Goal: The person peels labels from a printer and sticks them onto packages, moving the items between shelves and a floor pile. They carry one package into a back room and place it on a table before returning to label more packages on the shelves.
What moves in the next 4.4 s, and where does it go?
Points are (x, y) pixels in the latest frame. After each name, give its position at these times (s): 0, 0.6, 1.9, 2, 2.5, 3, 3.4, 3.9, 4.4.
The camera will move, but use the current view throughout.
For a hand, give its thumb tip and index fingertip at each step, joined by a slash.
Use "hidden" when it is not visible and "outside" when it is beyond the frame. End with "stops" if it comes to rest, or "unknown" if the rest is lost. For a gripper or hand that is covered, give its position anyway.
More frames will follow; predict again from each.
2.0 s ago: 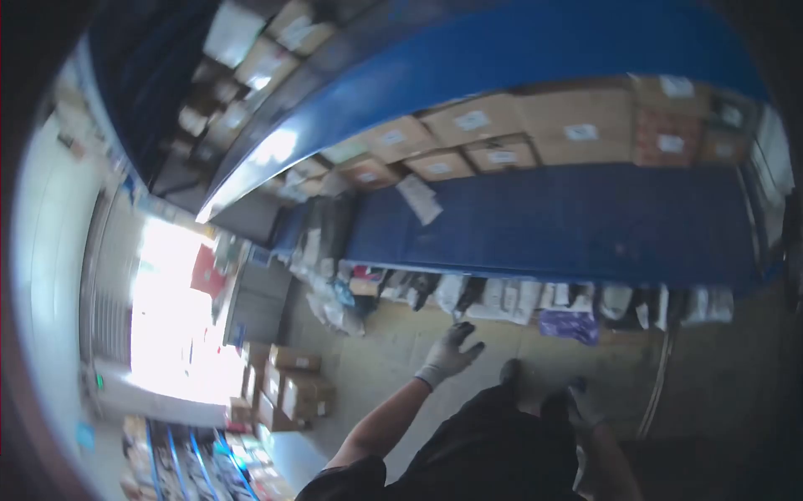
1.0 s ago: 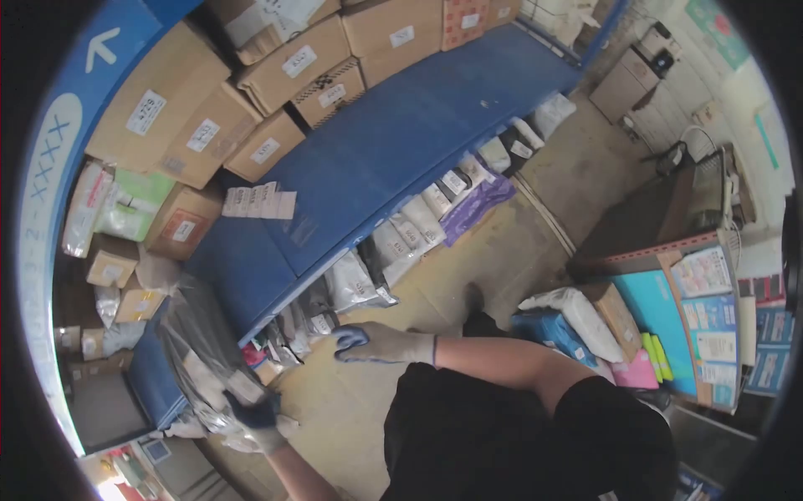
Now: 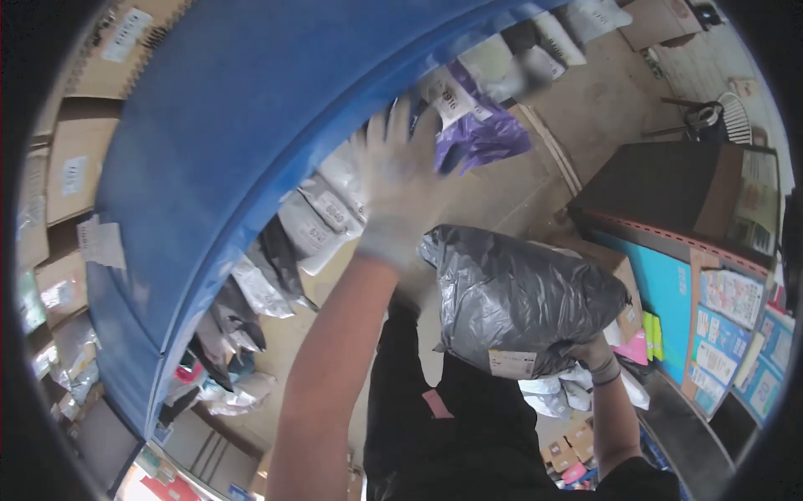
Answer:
dark gray plastic mailer: (521, 301) (512, 274) (530, 264) (531, 260) (541, 240) (539, 111) (529, 73) (481, 53) (464, 99)
purple plastic mailer: (483, 132) (483, 132) (436, 158) (446, 153) (480, 143) (460, 166) stops
pale gray-green mailer 7079: (493, 66) (493, 66) (493, 66) (493, 66) (475, 80) (456, 95) (428, 82) (448, 54) (448, 54)
left hand: (458, 148)/(430, 113) (422, 104)/(469, 74) (422, 99)/(445, 75) (445, 98)/(446, 68) (502, 92)/(511, 66) (445, 121)/(441, 86) (481, 68)/(480, 35) (498, 48)/(478, 19) (467, 63)/(447, 47)
right hand: (557, 351)/(562, 310) (554, 343)/(564, 296) (557, 324)/(560, 284) (557, 319)/(562, 281) (553, 296)/(569, 262) (550, 166)/(565, 155) (531, 89)/(542, 100) (526, 85)/(537, 65) (480, 36)/(480, 34)

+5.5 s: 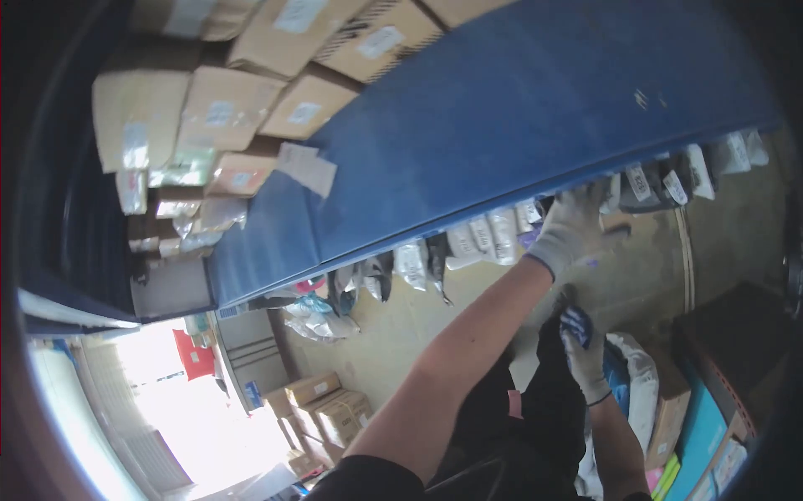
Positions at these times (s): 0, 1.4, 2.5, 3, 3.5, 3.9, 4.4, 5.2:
strip of white number labels: (306, 168) (277, 184) outside outside outside outside outside outside
left hand: (631, 234)/(598, 177) (359, 442)/(364, 439) outside outside outside outside outside outside
right hand: (567, 327)/(574, 306) (269, 194)/(259, 171) outside outside outside outside outside outside

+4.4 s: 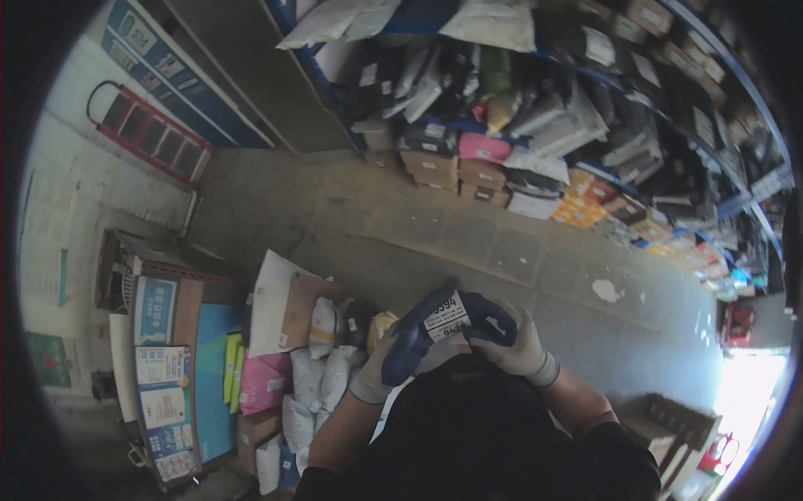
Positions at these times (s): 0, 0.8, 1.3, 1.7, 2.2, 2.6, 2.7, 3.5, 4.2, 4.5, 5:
strip of white number labels: (445, 318) (304, 123) (299, 84) (297, 65) hidden hidden hidden hidden hidden (288, 60) (286, 61)
white label 9428: hidden hidden hidden hidden (295, 33) (297, 32) (306, 46) (299, 38) stops
left hand: (425, 329)/(450, 287) (307, 128)/(310, 123) (295, 92)/(302, 89) (286, 73)/(294, 72) (292, 65)/(300, 61) (305, 80)/(311, 71) (302, 68)/(308, 64) (296, 43)/(299, 48) (302, 61)/(310, 56) (293, 52)/(299, 53) (293, 68)/(302, 56)
right hand: (467, 336)/(471, 301) (302, 119)/(305, 113) (301, 75)/(302, 70) (298, 65)/(301, 60) (294, 41)/(296, 40) (297, 38)/(300, 37) (298, 40)/(303, 40) (290, 42)/(302, 43) (270, 49)/(296, 27) (288, 60)/(303, 43) (296, 59)/(309, 54)

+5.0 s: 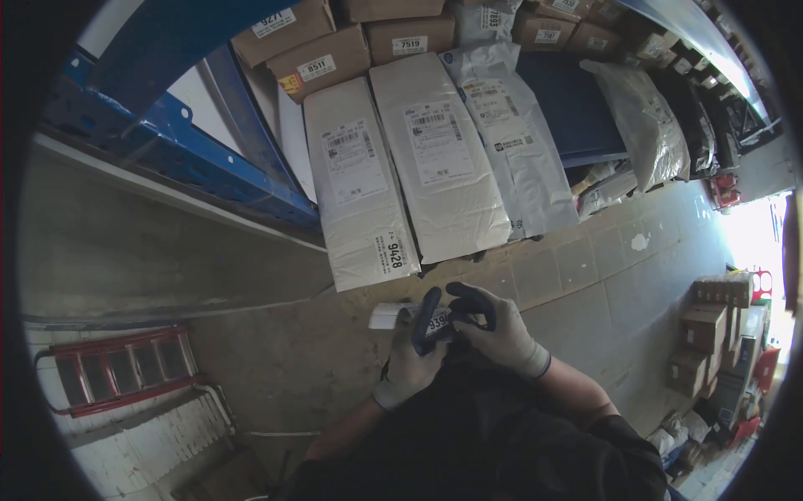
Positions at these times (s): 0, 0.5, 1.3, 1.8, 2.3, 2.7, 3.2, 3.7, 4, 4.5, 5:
strip of white number labels: (408, 318) (442, 309) (470, 301) (473, 307) (463, 303) (469, 322) (459, 310) hidden hidden hidden hidden
left hand: (446, 329)/(432, 291) (454, 326)/(455, 293) (437, 299)/(463, 283) (441, 307)/(468, 289) (425, 304)/(450, 281) (459, 327)/(482, 291) (444, 289)/(447, 264) (483, 230)/(490, 219) (480, 223)/(481, 215) (440, 231)/(482, 209) (457, 253)/(475, 239)
right hand: (455, 319)/(452, 286) (464, 324)/(457, 300) (479, 318)/(478, 315) (482, 321)/(488, 318) (475, 325)/(487, 278) (480, 327)/(481, 309) (505, 320)/(501, 296) (522, 244)/(508, 225) (521, 249)/(511, 224) (504, 260)/(556, 199) (463, 278)/(507, 196)

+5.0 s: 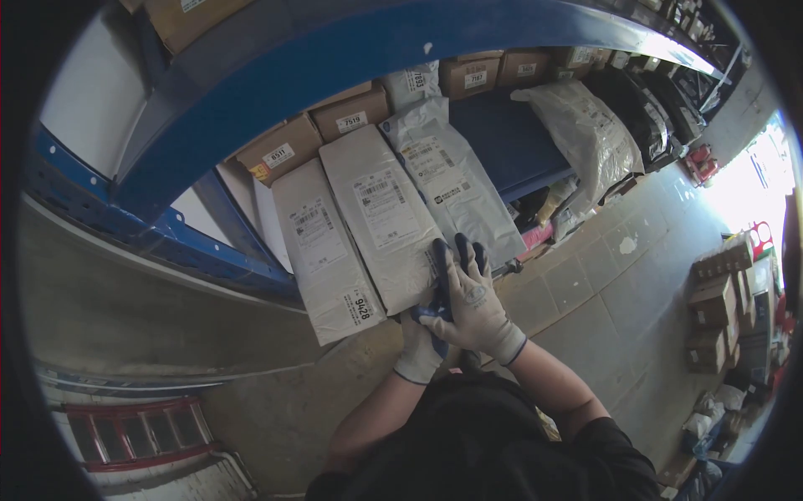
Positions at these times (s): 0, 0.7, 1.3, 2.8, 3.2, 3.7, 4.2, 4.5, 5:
left hand: (425, 299)/(437, 284) (455, 350)/(445, 325) (455, 347)/(457, 320) (479, 253)/(492, 247) (481, 264)/(495, 248) (497, 274)/(497, 252) (459, 253)/(490, 241) (471, 247)/(482, 240) (495, 257)/(484, 245)
right hand: (414, 319)/(441, 242) (473, 343)/(477, 310) (470, 347)/(461, 332) (508, 256)/(508, 243) (513, 255)/(505, 240) (513, 256)/(525, 242) (525, 232)/(530, 216) (504, 223)/(507, 206) (527, 247)/(533, 219)

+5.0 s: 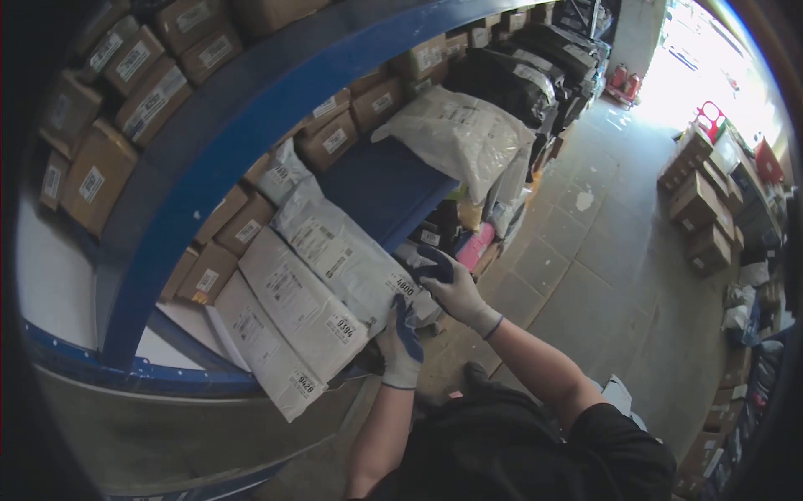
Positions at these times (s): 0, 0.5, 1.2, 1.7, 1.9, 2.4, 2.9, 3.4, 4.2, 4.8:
strip of white number labels: hidden (483, 307) (531, 253) (526, 193) hidden hidden hidden hidden hidden hidden
large white plastic mailer: (460, 139) (460, 139) (460, 139) (460, 139) (460, 139) (470, 143) (471, 158) (466, 172) (462, 142) (459, 147)
left hand: (400, 299)/(393, 291) (487, 315)/(478, 286) (516, 232)/(549, 235) (507, 195)/(525, 190) (502, 194)/(509, 193) (502, 188)/(487, 187) (483, 211)/(482, 208) (485, 215)/(489, 205) (482, 218)/(488, 189) (481, 219)/(479, 195)
right hand: (425, 279)/(422, 250) (499, 308)/(495, 280) (545, 258)/(533, 249) (546, 195)/(542, 191) (543, 151)/(540, 148) (432, 68)/(428, 75) (388, 87)/(388, 93) unknown

